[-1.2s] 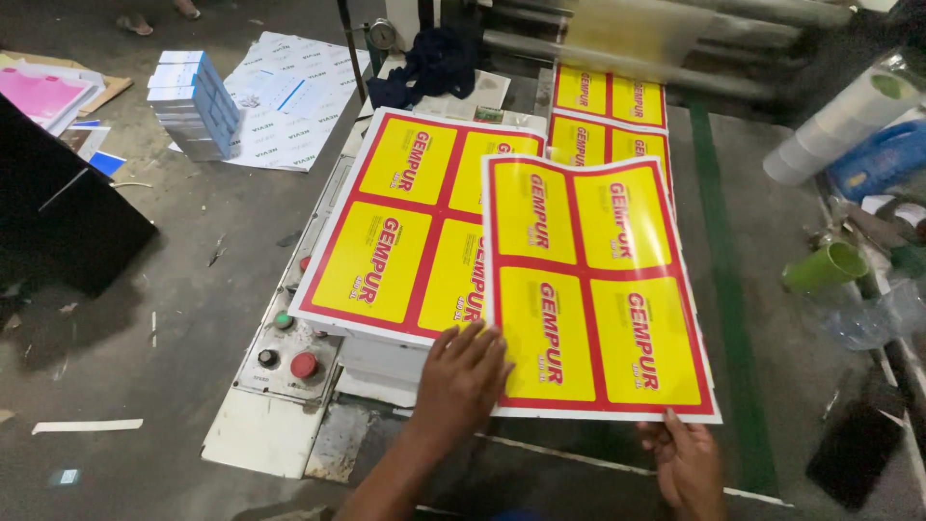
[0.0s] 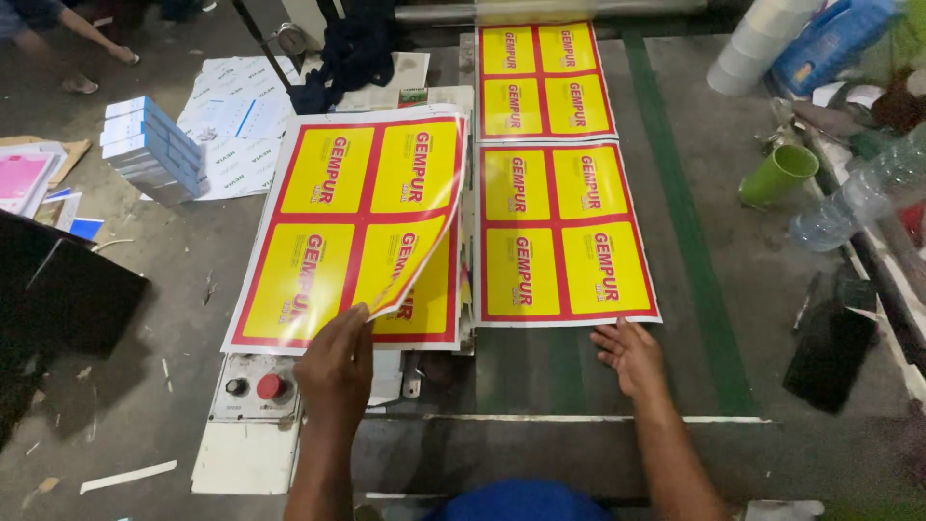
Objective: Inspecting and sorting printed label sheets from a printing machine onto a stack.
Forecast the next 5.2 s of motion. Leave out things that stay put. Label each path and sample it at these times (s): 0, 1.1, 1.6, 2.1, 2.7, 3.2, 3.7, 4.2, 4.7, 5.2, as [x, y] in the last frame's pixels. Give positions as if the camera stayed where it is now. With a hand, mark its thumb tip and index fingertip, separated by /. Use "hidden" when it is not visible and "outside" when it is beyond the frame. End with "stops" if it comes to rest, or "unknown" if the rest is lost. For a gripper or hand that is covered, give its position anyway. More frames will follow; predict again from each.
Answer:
yellow and red label sheet: [558, 224] [530, 53] [530, 53] [530, 53] [530, 53] [530, 53] [530, 53] [530, 53] hidden hidden
yellow and red label sheet: [362, 219] [511, 256] [562, 287] [560, 258] [561, 65] stops
yellow and red label sheet: [427, 297] [427, 297] [358, 217] [361, 222] [346, 209] [383, 205] [470, 257] [574, 278] [567, 260] [546, 51]
yellow and red label sheet: hidden hidden hidden hidden hidden hidden [421, 136] [431, 230] [412, 239] [413, 241]
left hand: [370, 324]/[366, 312] [424, 356]/[403, 324] [388, 343]/[386, 327] [400, 359]/[396, 343] [384, 315]/[374, 314] [445, 335]/[451, 319] [417, 339]/[382, 300] [349, 341]/[348, 306] [415, 402]/[402, 331] [371, 381]/[388, 341]
right hand: [623, 321]/[615, 319] [631, 364]/[623, 357] [659, 395]/[655, 389] [640, 351]/[635, 348] [578, 350]/[572, 335] [511, 354]/[504, 331] [602, 345]/[594, 336] [672, 380]/[669, 375] [633, 358]/[625, 358] [612, 309]/[603, 307]

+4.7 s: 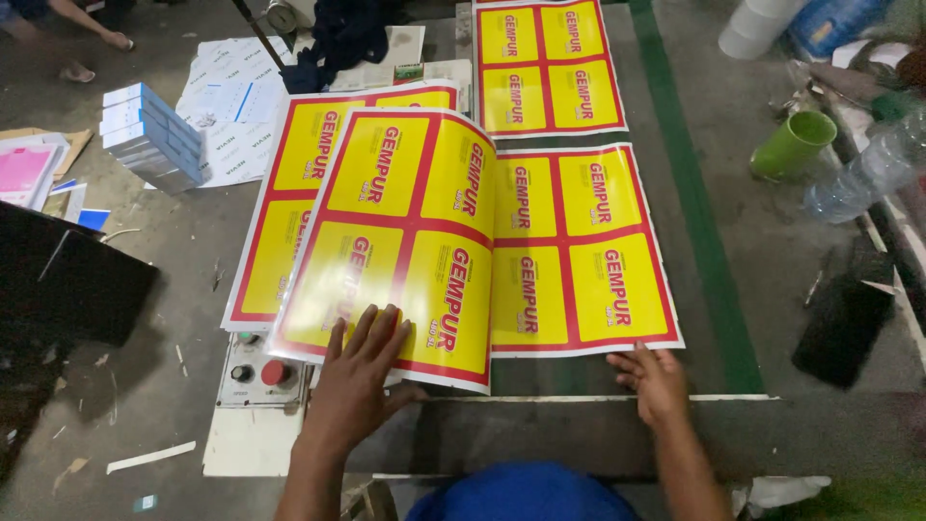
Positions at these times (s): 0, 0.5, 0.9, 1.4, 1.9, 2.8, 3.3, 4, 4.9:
yellow and red label sheet: [563, 242] [532, 7] stops
yellow and red label sheet: [409, 224] [410, 226] [424, 221] [459, 232] [584, 248] [554, 223] [536, 42] stops
yellow and red label sheet: [297, 195] [297, 195] [297, 195] [297, 195] [297, 195] [352, 203] [360, 196] [420, 237] [559, 249]
yellow and red label sheet: hidden hidden hidden hidden hidden hidden [424, 274] [424, 274] [356, 203]
left hand: [418, 388]/[404, 318] [374, 368]/[391, 329] [451, 344]/[449, 306] [508, 385]/[503, 340] [414, 345]/[395, 309] [392, 335]/[393, 320] [364, 321]/[359, 307] [486, 360]/[480, 332] [393, 326]/[390, 314]
right hand: [640, 343]/[632, 343] [619, 294]/[610, 292] [516, 381]/[498, 340] [589, 330]/[585, 328] [678, 375]/[675, 368] [648, 313]/[645, 308] [613, 295]/[610, 287] [560, 334]/[551, 325] [645, 346]/[640, 341]

